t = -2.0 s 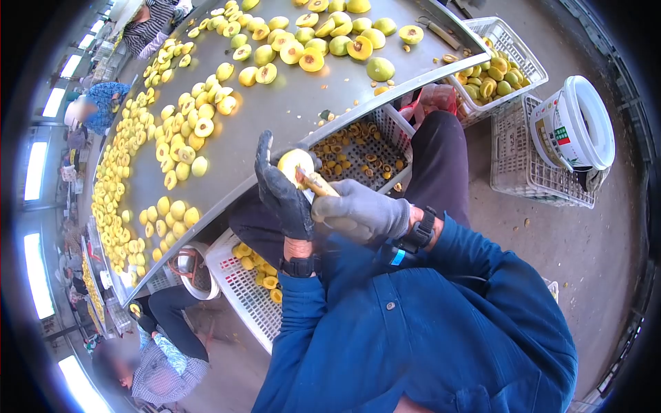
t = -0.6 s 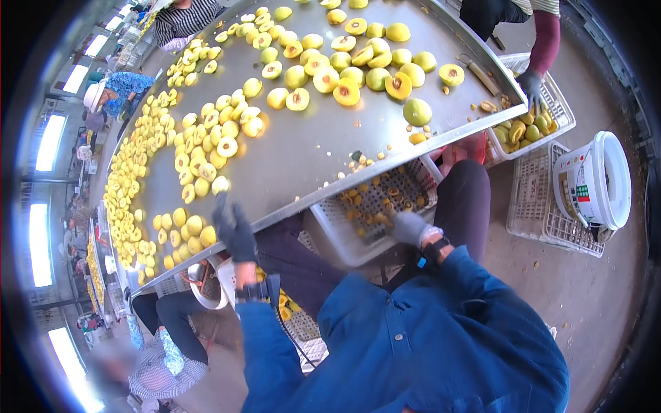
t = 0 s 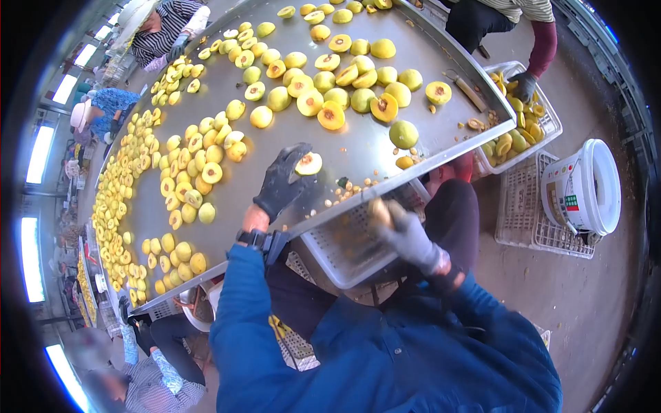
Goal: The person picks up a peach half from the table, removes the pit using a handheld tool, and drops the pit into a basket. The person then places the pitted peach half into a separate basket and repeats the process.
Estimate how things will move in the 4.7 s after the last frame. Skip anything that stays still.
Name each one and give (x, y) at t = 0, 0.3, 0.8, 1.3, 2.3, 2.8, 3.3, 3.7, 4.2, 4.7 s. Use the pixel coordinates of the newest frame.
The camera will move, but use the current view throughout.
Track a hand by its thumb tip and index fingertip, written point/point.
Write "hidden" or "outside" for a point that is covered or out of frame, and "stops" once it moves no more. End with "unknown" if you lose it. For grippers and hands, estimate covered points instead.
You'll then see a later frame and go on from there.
wooden-handled pitting tool: (379, 212) (346, 217) (347, 270) (339, 271) (342, 287) (345, 262) (385, 237) (388, 243) (387, 243) (351, 209)
yellow peach half: (308, 163) (321, 228) (319, 265) (318, 270) (328, 284) (322, 238) (246, 282) hidden hidden hidden
yellow peach half: hidden hidden hidden hidden hidden hidden hidden hidden (257, 153) (315, 242)
orange-yellow peach half: hidden hidden hidden hidden hidden hidden hidden hidden (262, 175) (277, 202)
left hand: (313, 175)/(309, 148) (324, 243)/(309, 209) (281, 267)/(309, 233) (283, 271)/(316, 246) (292, 265)/(331, 269) (294, 223)/(317, 218) (222, 282)/(235, 265) (217, 192)/(205, 183) (257, 153)/(249, 143) (301, 242)/(302, 215)
right hand: (371, 231)/(374, 214) (337, 228)/(335, 221) (348, 284)/(357, 272) (338, 290)/(347, 277) (344, 309)/(343, 309) (350, 268)/(353, 259) (392, 244)/(398, 238) (390, 251)/(397, 243) (388, 250)/(394, 242) (334, 235)/(334, 225)

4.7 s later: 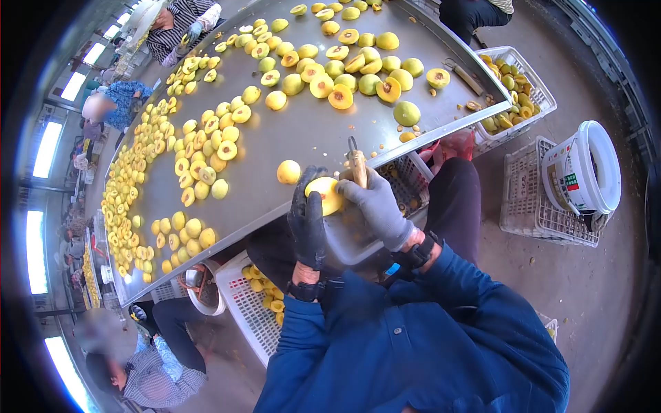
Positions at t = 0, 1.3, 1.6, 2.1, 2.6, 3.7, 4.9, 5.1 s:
wooden-handled pitting tool: (357, 165) (341, 236) (349, 230) (345, 212) (385, 218) (364, 173) (344, 126) (351, 124)
yellow peach half: (324, 194) (327, 213) (341, 208) (307, 212) hidden hidden hidden hidden
yellow peach half: hidden hidden hidden hidden hidden (307, 145) (323, 151) (333, 137)
left hand: (311, 190)/(313, 171) (310, 207)/(313, 180) (306, 190)/(337, 173) (283, 207)/(289, 188) (224, 202)/(210, 193) (307, 151)/(303, 125) (325, 161)/(315, 132) (303, 168)/(294, 147)
right hand: (342, 187)/(342, 182) (346, 258)/(354, 275) (358, 254)/(358, 261) (357, 224)/(364, 216) (384, 228)/(390, 214) (362, 190)/(362, 179) (341, 142)/(341, 142) (349, 128)/(344, 136)

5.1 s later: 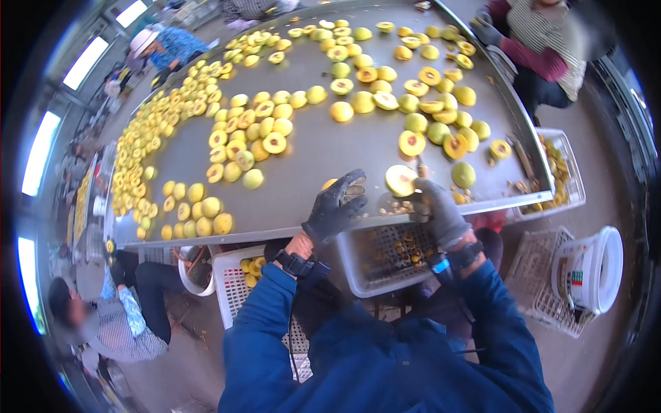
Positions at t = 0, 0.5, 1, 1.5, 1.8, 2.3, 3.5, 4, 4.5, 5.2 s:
wooden-handled pitting tool: (422, 173) (443, 141) (444, 173) (448, 176) (445, 168) (442, 173) (496, 182) (493, 187) (492, 188) (488, 186)
peach half with red center: (455, 146) (455, 146) (455, 146) (455, 146) (455, 146) (455, 146) (455, 146) (455, 146) (460, 146) (424, 136)
yellow peach half: hidden (279, 128) (328, 136) (381, 173) (381, 173) (381, 173) hidden hidden hidden hidden
yellow peach half: hidden (267, 123) (318, 122) (409, 167) (409, 167) (409, 167) hidden hidden hidden hidden
orange-yellow peach half: hidden hidden (261, 148) (261, 148) (283, 175) (351, 208) (351, 208) (351, 208) hidden hidden
left hand: (361, 199)/(358, 173) (287, 135)/(272, 119) (324, 137)/(321, 118) (266, 116)/(253, 107) (297, 135)/(285, 116) (270, 158)/(260, 141) (394, 145)/(406, 128) (430, 127)/(434, 117) (468, 151)/(477, 133) (437, 132)/(443, 133)
right hand: (420, 178)/(410, 182) (436, 153)/(436, 144) (434, 181)/(438, 167) (437, 183)/(443, 171) (434, 181)/(440, 168) (433, 181)/(438, 166) (482, 184)/(488, 175) (481, 190)/(489, 179) stops

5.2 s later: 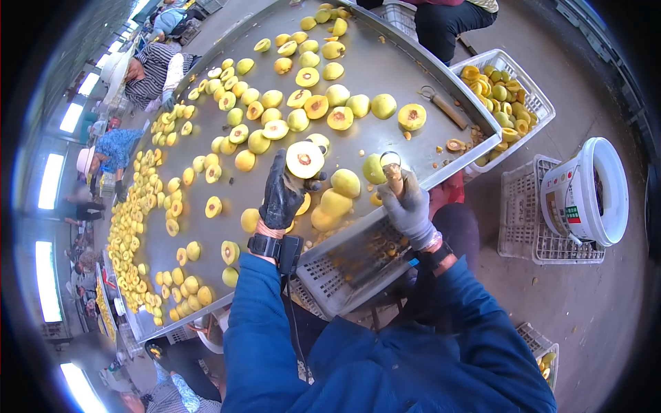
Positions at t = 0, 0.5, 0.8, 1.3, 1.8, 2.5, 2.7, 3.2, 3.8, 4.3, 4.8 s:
wooden-handled pitting tool: (393, 178) (342, 202) (370, 145) (315, 139) (307, 203) (308, 205) (308, 204) (311, 205) (288, 239) (292, 309) (301, 324)
peach half with red center: (305, 159) (321, 215) (357, 151) (340, 119) stops
yellow peach half: hidden hidden hidden hidden hidden (216, 173) (225, 177) (241, 203) (269, 252) (273, 305) (272, 325)
left hand: (297, 160)/(313, 151) (311, 219)/(314, 190) (276, 234)/(281, 216) (285, 211)/(276, 188) (240, 149)/(228, 132) (211, 157)/(209, 149) (220, 170)/(220, 157) (239, 206)/(234, 191) (268, 257)/(253, 235) (240, 310)/(259, 275) (242, 332)/(246, 294)
right hand: (379, 190)/(390, 173) (329, 221)/(340, 203) (353, 155)/(359, 162) (319, 153)/(320, 140) (321, 208)/(304, 189) (319, 206)/(306, 193) (319, 206)/(306, 192) (321, 208)/(309, 195) (282, 256)/(287, 241) (295, 321)/(295, 304) (300, 335)/(313, 326)

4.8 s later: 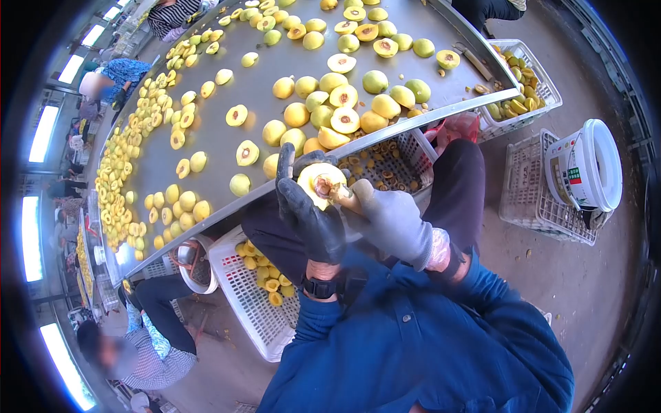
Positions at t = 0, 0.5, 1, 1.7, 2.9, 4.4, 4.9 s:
wooden-handled pitting tool: (347, 198) (341, 209) (351, 227) (388, 184) (313, 163) (330, 204) (340, 215)
yellow peach half: (321, 185) (321, 192) (338, 204) (313, 166) hidden hidden hidden
greenish-yellow peach half: (247, 153) (247, 153) (247, 153) (247, 153) (286, 183) (316, 185) (327, 199)
left hand: (287, 184)/(292, 151) (284, 180)/(300, 152) (323, 179)/(345, 170) (321, 168)/(305, 147) (301, 197)/(271, 152) (278, 174)/(306, 159) (294, 189)/(315, 170)
right hand: (343, 214)/(361, 202) (342, 234)/(346, 214) (351, 252)/(353, 259) (391, 192)/(396, 188) (298, 184)/(303, 180) (332, 227)/(329, 217) (343, 237)/(343, 233)

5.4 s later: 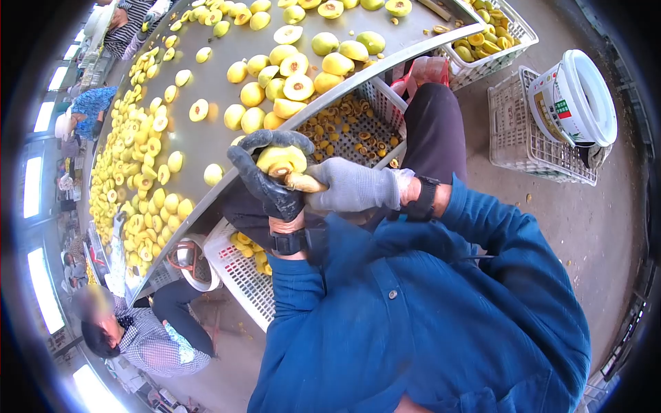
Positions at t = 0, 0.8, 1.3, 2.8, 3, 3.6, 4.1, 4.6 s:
wooden-handled pitting tool: (304, 183) (358, 140) (331, 164) (289, 185) (309, 175) (361, 149) (358, 153) (270, 166)
greenish-yellow peach half: (213, 174) (213, 174) (208, 164) (269, 161) (291, 151) hidden hidden hidden
orange-yellow peach half: (239, 142) (239, 142) (239, 142) (239, 142) (239, 142) (239, 142) (229, 142) (240, 157)
left hand: (234, 158)/(270, 137) (193, 225)/(189, 225) (210, 164)/(205, 155) (238, 151)/(268, 143) (256, 142)/(284, 131) (200, 214)/(194, 211) (235, 139)/(226, 131) (223, 164)/(225, 140)
right hand: (309, 204)/(315, 202) (363, 148)/(368, 139) (333, 174)/(332, 159) (295, 212)/(302, 223) (319, 203)/(321, 208) (365, 157)/(371, 145) (355, 163)/(360, 149) (274, 183)/(281, 162)

